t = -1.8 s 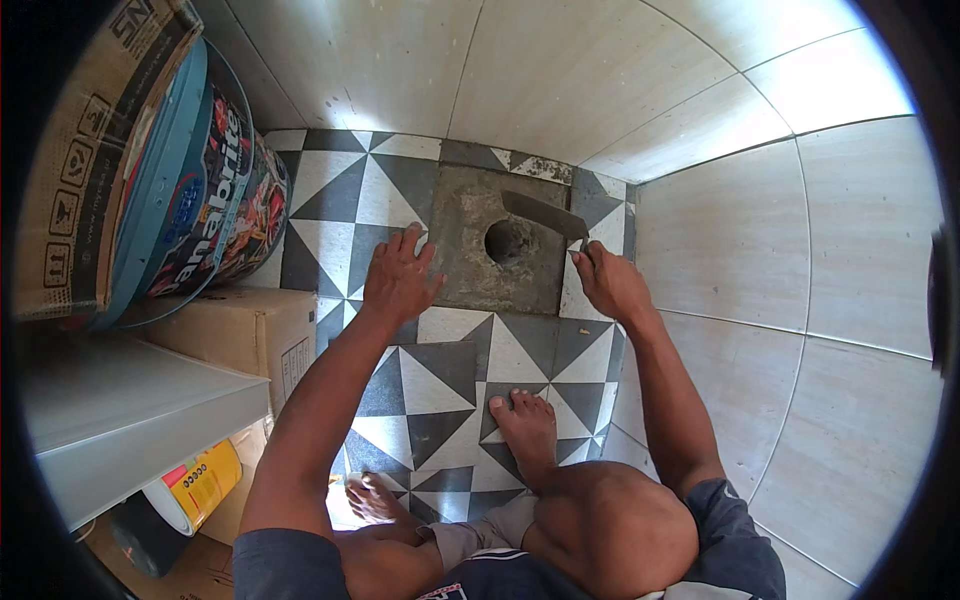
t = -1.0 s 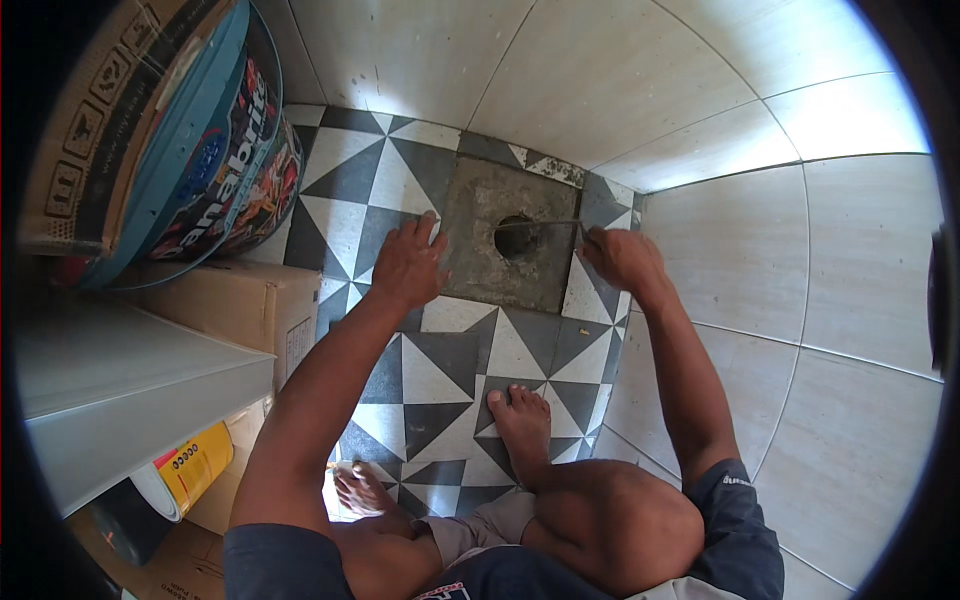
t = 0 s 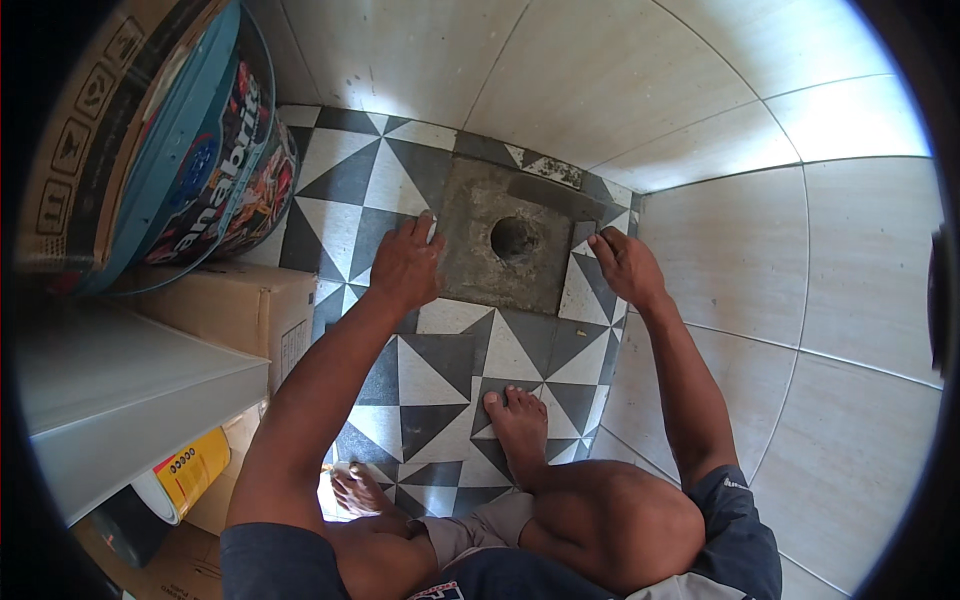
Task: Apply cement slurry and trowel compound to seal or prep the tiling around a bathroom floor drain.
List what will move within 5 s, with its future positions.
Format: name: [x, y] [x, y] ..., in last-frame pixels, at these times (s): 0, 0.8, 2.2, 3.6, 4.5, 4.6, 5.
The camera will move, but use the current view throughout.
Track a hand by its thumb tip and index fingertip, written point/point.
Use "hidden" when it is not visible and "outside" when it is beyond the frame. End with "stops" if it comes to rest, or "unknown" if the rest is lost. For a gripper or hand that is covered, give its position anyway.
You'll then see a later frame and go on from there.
steel trowel with wooden handle: [561, 201] [567, 223] [521, 298] [543, 237] [539, 249] [518, 282] [532, 245]
left hand: [442, 279]/[438, 238] [453, 283]/[444, 249] [441, 253]/[434, 239] [438, 273]/[427, 254] [431, 251]/[423, 249] stops
right hand: [594, 243]/[603, 251] [579, 268]/[588, 278] [545, 331]/[556, 337] [565, 285]/[574, 285] [563, 292]/[572, 296] [548, 312]/[558, 311] [562, 286]/[573, 286]

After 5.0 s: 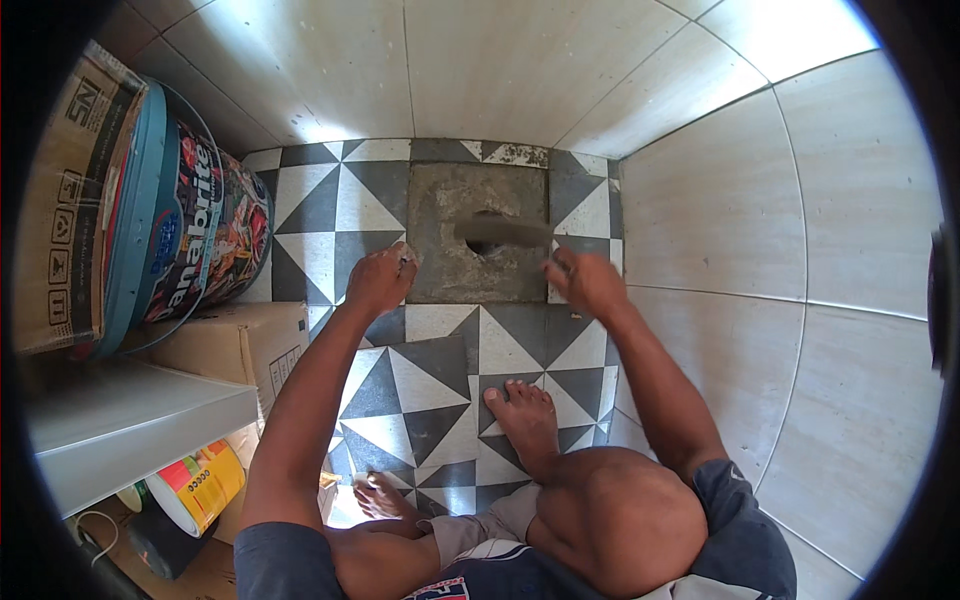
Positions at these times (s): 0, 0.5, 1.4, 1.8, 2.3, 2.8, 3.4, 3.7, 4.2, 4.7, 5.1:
steel trowel with wooden handle: [513, 234] [533, 200] [519, 223] [499, 263] [508, 267] [497, 252] [488, 269] [488, 270] [481, 280] [498, 259] [510, 299]
left hand: [416, 260]/[407, 255] [416, 260]/[403, 248] [419, 264]/[411, 252] [416, 262]/[408, 251] [418, 262]/[407, 248] [418, 261]/[411, 248] [398, 238]/[399, 241] [399, 237]/[401, 243] [395, 237]/[398, 243] [404, 242]/[402, 245] [412, 256]/[403, 243]
right hand: [550, 270]/[564, 268] [549, 242]/[564, 254] [524, 283]/[538, 294] [526, 294]/[540, 304] [531, 303]/[545, 313] [521, 289]/[536, 296] [520, 295]/[533, 298] [516, 295]/[531, 297] [516, 299]/[532, 302] [530, 299]/[546, 297] [538, 326]/[554, 327]

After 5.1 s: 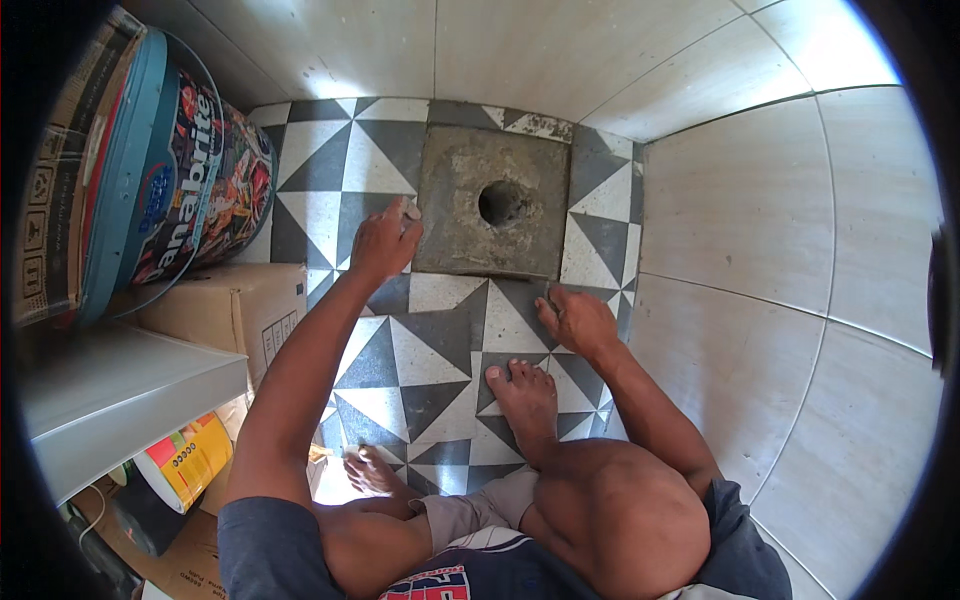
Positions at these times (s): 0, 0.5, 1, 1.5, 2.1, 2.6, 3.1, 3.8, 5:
steel trowel with wooden handle: [513, 276] [511, 242] [527, 205] [542, 166] [550, 173] [553, 250] [534, 261] [533, 213] [529, 195]
left hand: [414, 225]/[405, 210] [412, 229]/[402, 215] [412, 231]/[402, 215] [460, 275]/[451, 262] [463, 254]/[462, 226] [449, 262]/[442, 235] [468, 285]/[464, 262] [436, 252]/[421, 198] [435, 264]/[425, 199]
right hand: [540, 306]/[556, 309] [546, 275]/[561, 276] [562, 252]/[577, 257] [563, 216]/[578, 223] [565, 218]/[578, 226] [551, 299]/[561, 310] [560, 296]/[579, 308] [562, 254]/[580, 259] [554, 244]/[572, 249]

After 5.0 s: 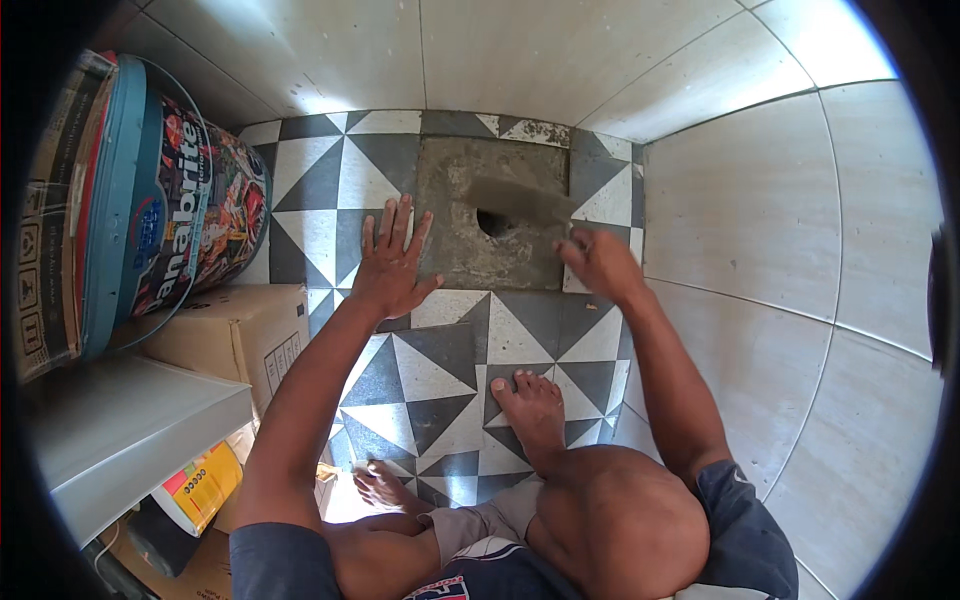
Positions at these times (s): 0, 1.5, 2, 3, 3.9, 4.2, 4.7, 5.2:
steel trowel with wooden handle: [530, 202] [545, 281] [483, 274] [539, 282] [543, 199] [557, 158] [542, 201] [521, 166]
left hand: [437, 276]/[424, 211] [415, 293]/[425, 211] [405, 288]/[424, 213] [407, 284]/[420, 217] [404, 286]/[423, 216] [408, 285]/[423, 215] [405, 288]/[422, 218] [399, 269]/[424, 212]
right hand: [557, 252]/[576, 255] [583, 323]/[598, 323] [531, 311]/[548, 303] [570, 313]/[587, 311] [570, 241]/[587, 244] [568, 204]/[586, 217] [551, 251]/[566, 259] [540, 215]/[558, 219]

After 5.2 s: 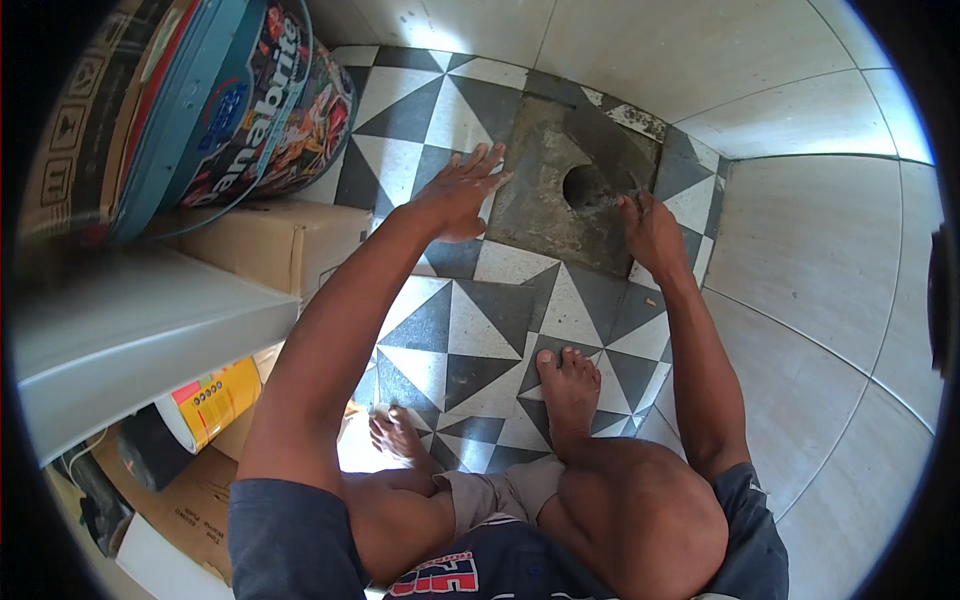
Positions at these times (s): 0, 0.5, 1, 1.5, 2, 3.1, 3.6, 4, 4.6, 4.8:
steel trowel with wooden handle: [610, 150] [602, 195] [594, 175] [624, 184] [612, 178] [616, 144] [613, 144] [606, 148] [610, 156] [575, 177]
left hand: [469, 221]/[506, 171] [449, 263]/[450, 212] [434, 348]/[405, 303] [489, 420]/[510, 380] [488, 410]/[508, 370] [504, 322]/[440, 305] [467, 338]/[413, 330] [614, 362]/[596, 314] [589, 368]/[573, 325] [528, 333]/[505, 296]
right hand: [620, 201]/[634, 210] [612, 241]/[628, 241] [614, 216]/[630, 213] [635, 231]/[651, 237] [630, 226]/[645, 234] [620, 192]/[626, 217] [622, 197]/[631, 217] [612, 203]/[625, 225] [598, 211]/[598, 220] [553, 236]/[556, 238]

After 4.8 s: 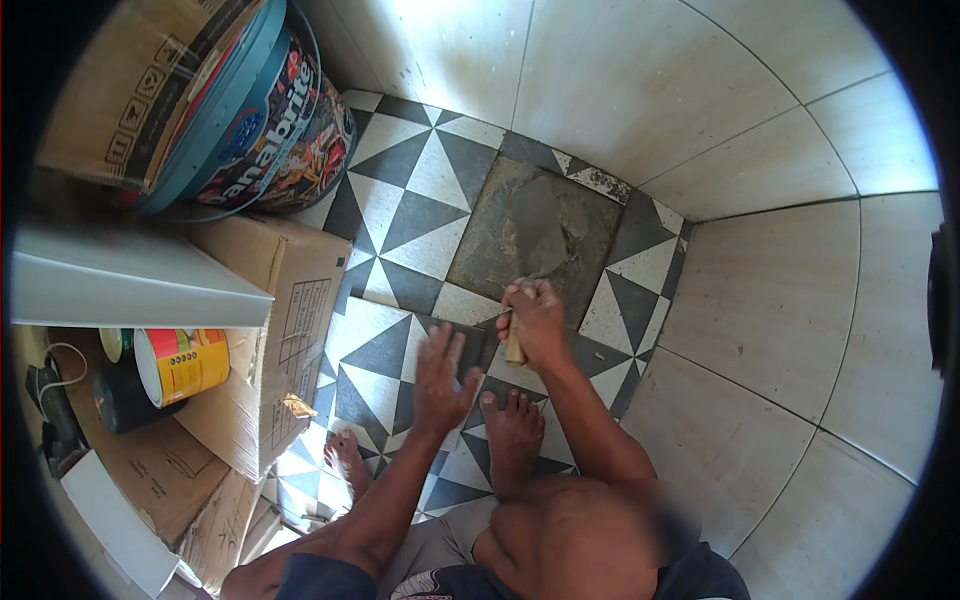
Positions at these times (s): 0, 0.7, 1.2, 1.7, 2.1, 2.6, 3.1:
steel trowel with wooden handle: [537, 232] [534, 208] [598, 220] [574, 221] [539, 232] [585, 218] [584, 176]
left hand: [479, 373]/[462, 336] [463, 391]/[435, 349] [527, 428]/[525, 393] stops
right hand: [510, 284]/[514, 288] [510, 259]/[513, 261] [562, 264]/[566, 267] [553, 270]/[557, 270] [514, 280]/[519, 276] [558, 274]/[564, 272] [601, 224]/[611, 212]

